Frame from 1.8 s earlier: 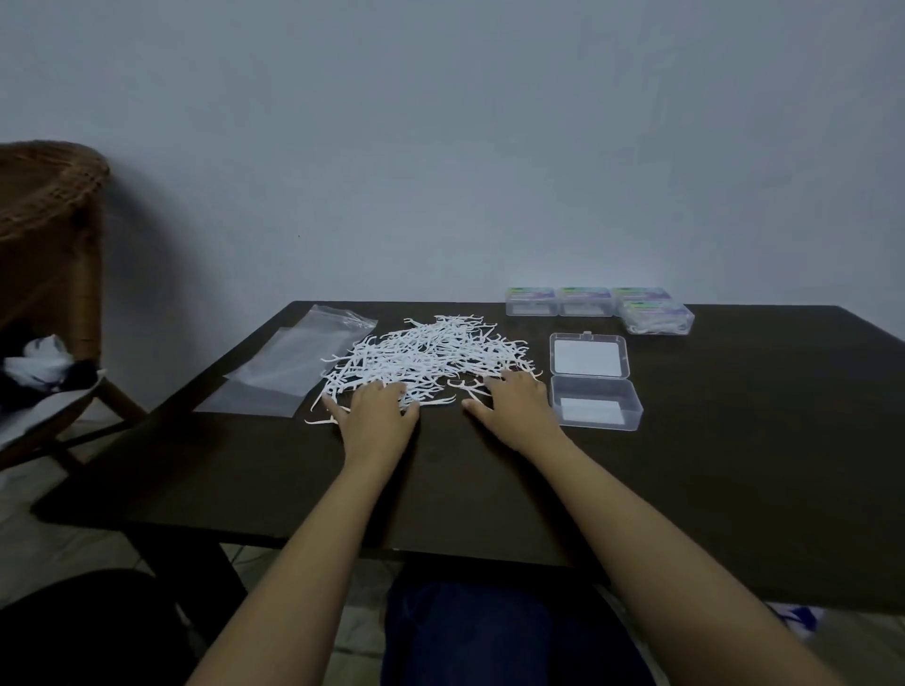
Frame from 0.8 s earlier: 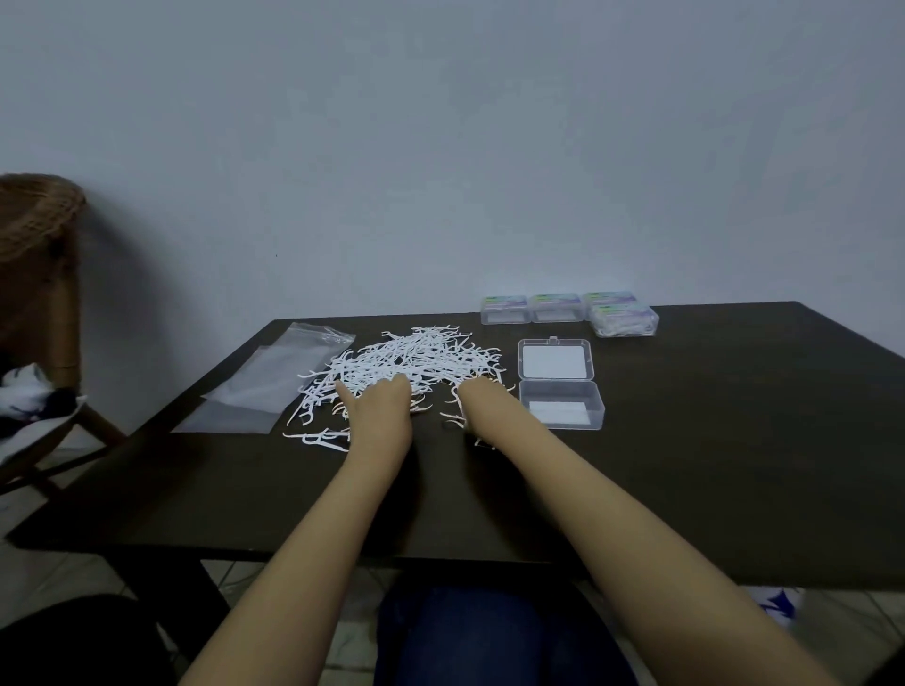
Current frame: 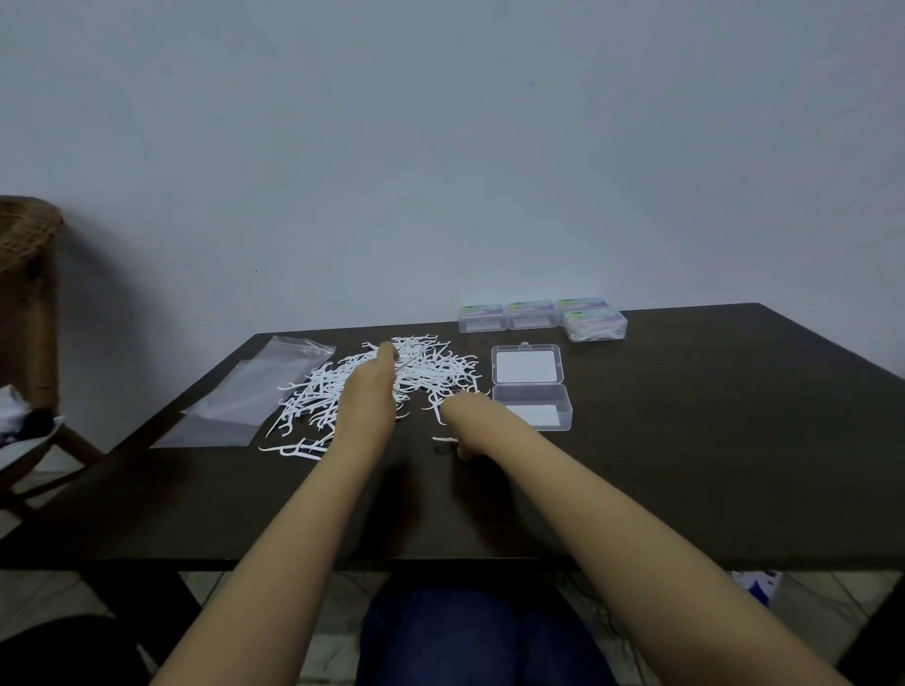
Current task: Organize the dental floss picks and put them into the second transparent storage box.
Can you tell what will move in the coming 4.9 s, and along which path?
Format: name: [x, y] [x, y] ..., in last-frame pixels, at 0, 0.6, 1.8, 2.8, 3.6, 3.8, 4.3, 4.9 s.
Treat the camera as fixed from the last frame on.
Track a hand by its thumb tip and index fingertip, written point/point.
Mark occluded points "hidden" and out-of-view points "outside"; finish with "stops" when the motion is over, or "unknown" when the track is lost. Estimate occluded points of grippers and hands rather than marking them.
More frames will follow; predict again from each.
small bunch of white floss picks: [392, 358] [436, 316] [522, 361] [524, 407] [524, 407] [524, 407] hidden hidden
small bunch of white floss picks: [451, 440] [522, 358] [530, 406] hidden hidden hidden hidden hidden
small bunch of white floss picks: hidden hidden hidden hidden hidden [427, 385] [439, 373] [491, 341]
small bunch of white floss picks: hidden hidden hidden hidden hidden [359, 410] [374, 388] [379, 353]
left hand: [371, 378]/[389, 353] [435, 324]/[431, 313] [524, 366]/[526, 349] [442, 355]/[440, 346] [358, 439]/[341, 407] [364, 416]/[355, 404] [357, 387]/[367, 384] [378, 346]/[382, 348]
right hand: [456, 443]/[451, 421] [517, 357]/[513, 352] [547, 373]/[545, 375] [508, 356]/[504, 358] [412, 395]/[434, 379] [431, 382]/[435, 387] [434, 366]/[438, 370] [491, 348]/[490, 345]

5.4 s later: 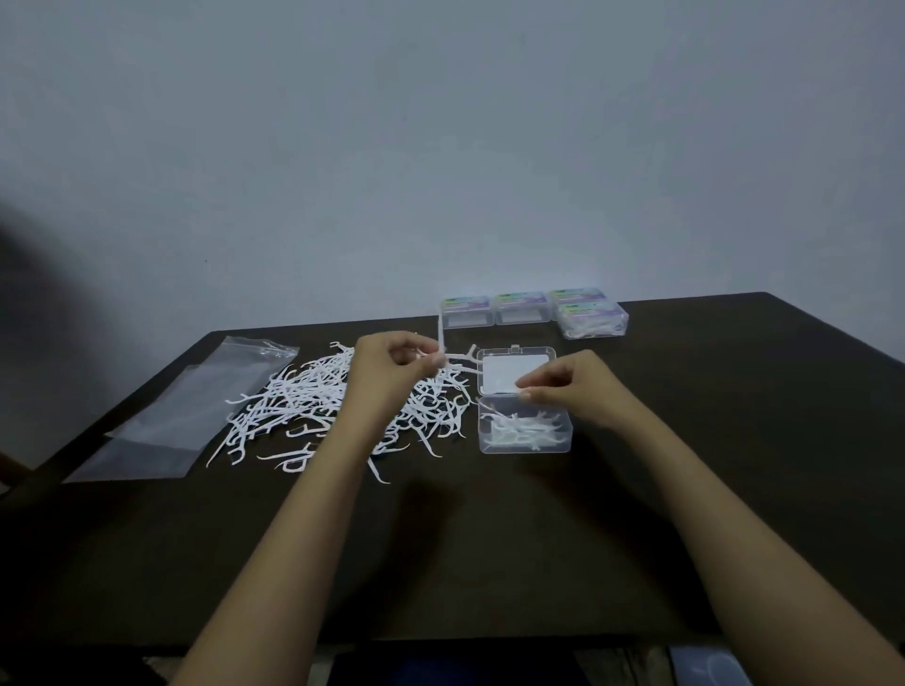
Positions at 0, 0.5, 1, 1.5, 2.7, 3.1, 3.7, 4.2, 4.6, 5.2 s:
small bunch of white floss picks: [447, 354] [525, 393] [523, 420] [520, 429] hidden hidden hidden hidden hidden hidden
small bunch of white floss picks: hidden hidden hidden hidden [356, 429] [343, 399] [487, 375] [530, 402] [523, 419] [525, 424]
left hand: [445, 356]/[442, 350] [519, 405]/[521, 393] [515, 415]/[517, 407] [429, 378]/[435, 380] [349, 423]/[353, 419] [338, 388]/[341, 391] [462, 369]/[462, 370] [522, 404]/[518, 387] [505, 404]/[513, 399] [357, 469]/[326, 427]
right hand: [518, 395]/[514, 381] [550, 363]/[541, 360] [530, 407]/[520, 405] [505, 385]/[513, 393] [438, 407]/[432, 410] [454, 383]/[454, 385] [536, 375]/[529, 378] [548, 392]/[544, 388] [534, 401]/[530, 392] [395, 458]/[405, 417]

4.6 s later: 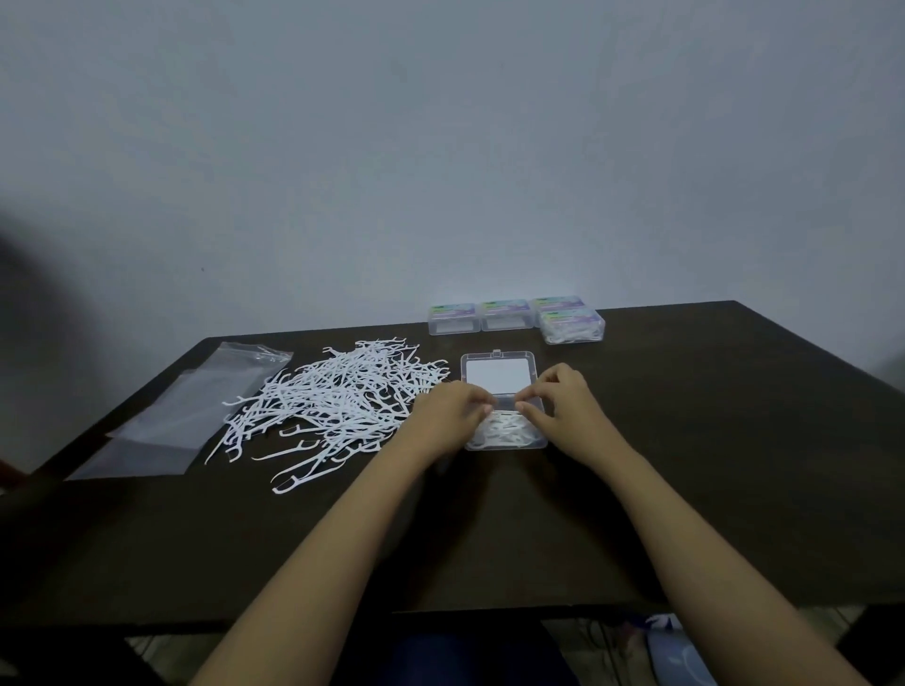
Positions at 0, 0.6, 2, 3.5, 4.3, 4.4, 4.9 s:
small bunch of white floss picks: hidden hidden [434, 379] [496, 409] [505, 411] stops
left hand: [486, 403]/[494, 399] [348, 466]/[318, 427] [419, 376]/[419, 384] [484, 416]/[478, 398] [488, 409]/[485, 405] [491, 398]/[485, 399] [468, 402]/[471, 396]
right hand: [513, 400]/[510, 392] [384, 455]/[393, 417] [497, 408]/[499, 392] [524, 402]/[521, 395] [521, 402]/[524, 394] [523, 397]/[521, 388] [521, 378]/[527, 392]

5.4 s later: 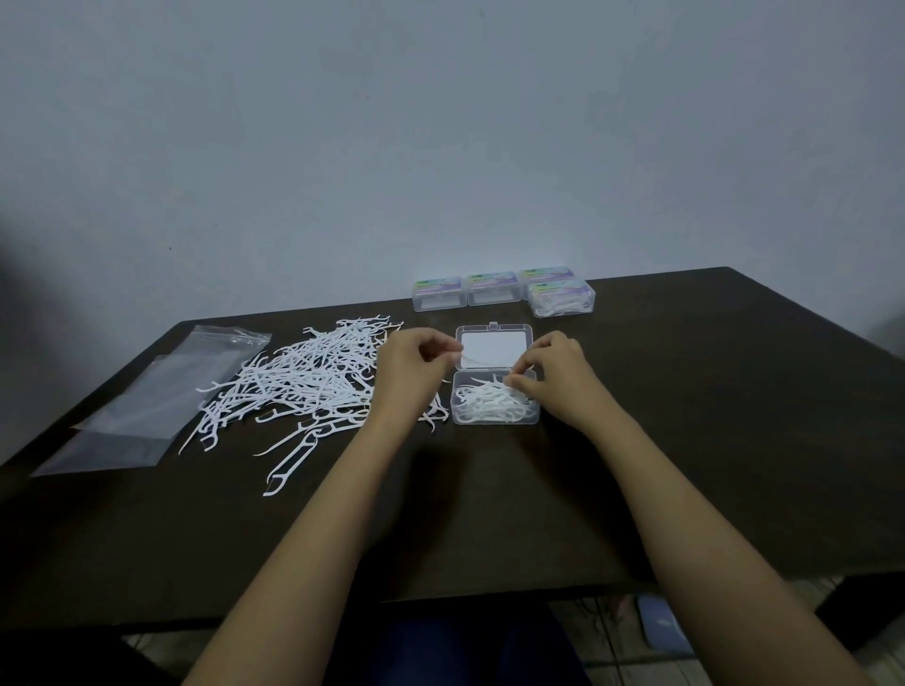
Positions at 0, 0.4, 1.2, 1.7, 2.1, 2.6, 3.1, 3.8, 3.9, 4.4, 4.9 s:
left hand: [455, 353]/[461, 346] [478, 390]/[472, 384] [477, 385]/[471, 378] [490, 383]/[486, 379] [481, 373]/[469, 371] [466, 391]/[460, 390] [452, 365]/[454, 369] [473, 385]/[474, 390] [470, 381]/[470, 383] [456, 375]/[458, 372] [335, 450]/[314, 406]
right hand: [504, 376]/[509, 375] [541, 367]/[517, 361] [511, 372]/[512, 371] [510, 381]/[505, 374] [513, 371]/[512, 368] [515, 386]/[516, 381] [522, 374]/[522, 377] [526, 367]/[521, 372] [534, 359]/[523, 366] [505, 358]/[503, 355] [368, 444]/[390, 381]

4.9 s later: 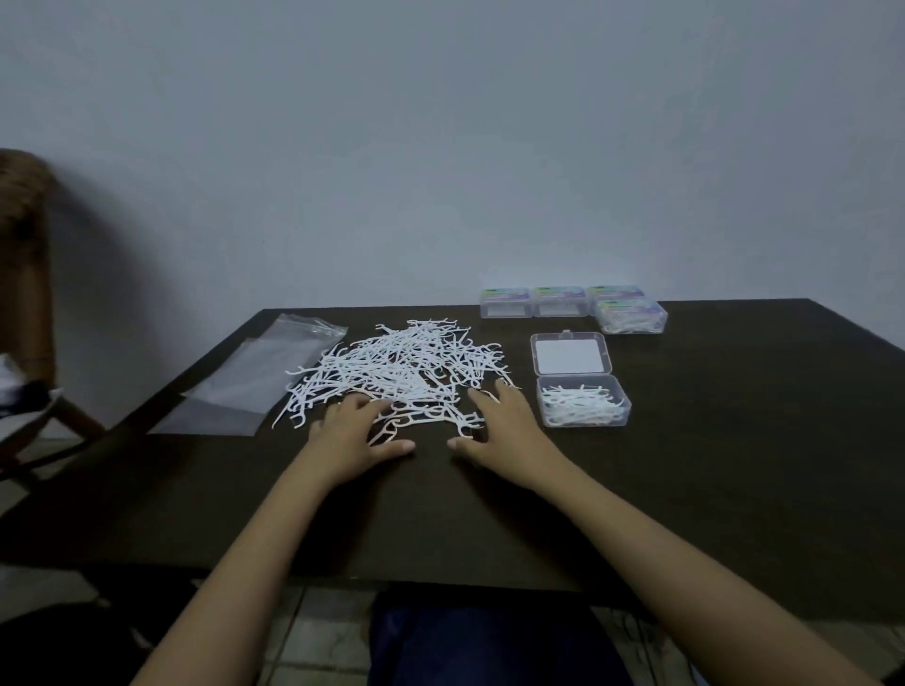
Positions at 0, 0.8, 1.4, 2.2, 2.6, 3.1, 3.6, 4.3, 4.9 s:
small bunch of white floss picks: [431, 416] [463, 412] [447, 360] [569, 389] [572, 395] hidden hidden hidden hidden
white floss pick: hidden hidden [553, 390] [553, 390] [553, 390] [555, 400] [545, 410] [592, 325] hidden
small bunch of white floss picks: hidden hidden hidden hidden hidden [509, 404] [503, 398] [511, 356] [587, 384]
left hand: [411, 441]/[391, 398] [425, 399]/[427, 405] [451, 362]/[449, 350] [578, 377]/[563, 359] [531, 398]/[500, 403] [505, 401]/[498, 395] [491, 398]/[493, 385] [498, 354]/[509, 350] [584, 381]/[585, 364]
right hand: [446, 439]/[466, 381] [495, 411]/[493, 407] [563, 367]/[557, 346] [611, 346]/[600, 341] [577, 398]/[575, 392] [499, 443]/[535, 409] [530, 424]/[531, 412] [581, 348]/[585, 349] [618, 351]/[605, 346]

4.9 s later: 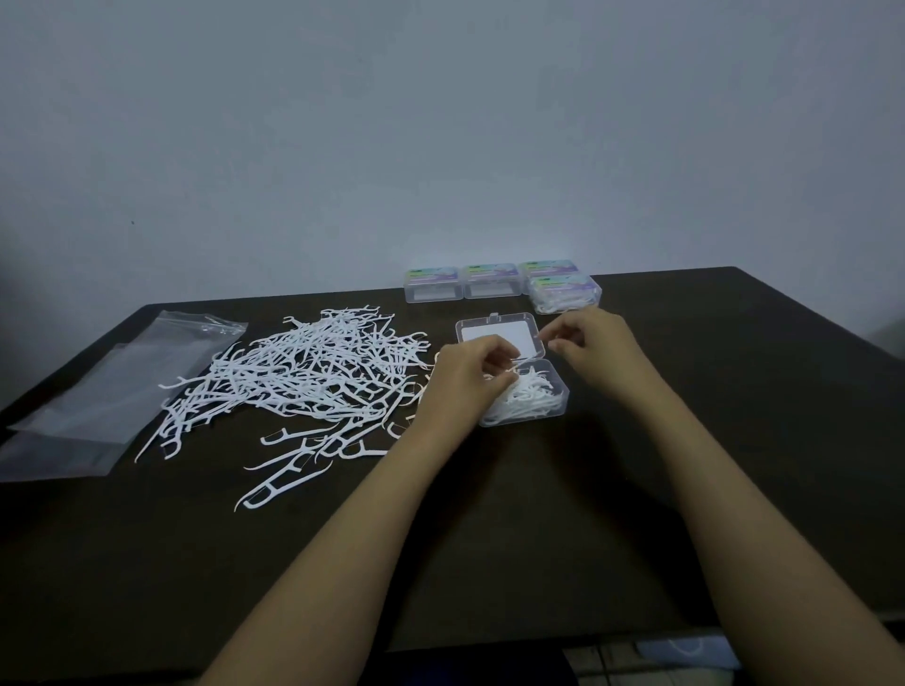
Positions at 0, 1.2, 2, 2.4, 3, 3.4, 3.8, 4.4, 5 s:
bunch of white floss picks: hidden [333, 443] [370, 409] [366, 413] [449, 354] [513, 367] [507, 389] stops
white floss pick: hidden hidden hidden hidden hidden hidden hidden [540, 374] [554, 360]
left hand: [514, 374]/[515, 353] [318, 425]/[309, 385] [347, 417]/[351, 397] [339, 409]/[343, 404] [414, 367]/[414, 360] [491, 375]/[485, 367] [485, 392]/[478, 358] [476, 384]/[481, 377] [463, 363]/[475, 353]
right hand: [550, 337]/[536, 331] [427, 403]/[433, 361] [390, 400]/[394, 400] [392, 390]/[405, 398] [478, 350]/[479, 345] [541, 362]/[537, 355] [528, 384]/[525, 367] [547, 373]/[545, 378] [567, 342]/[559, 346]

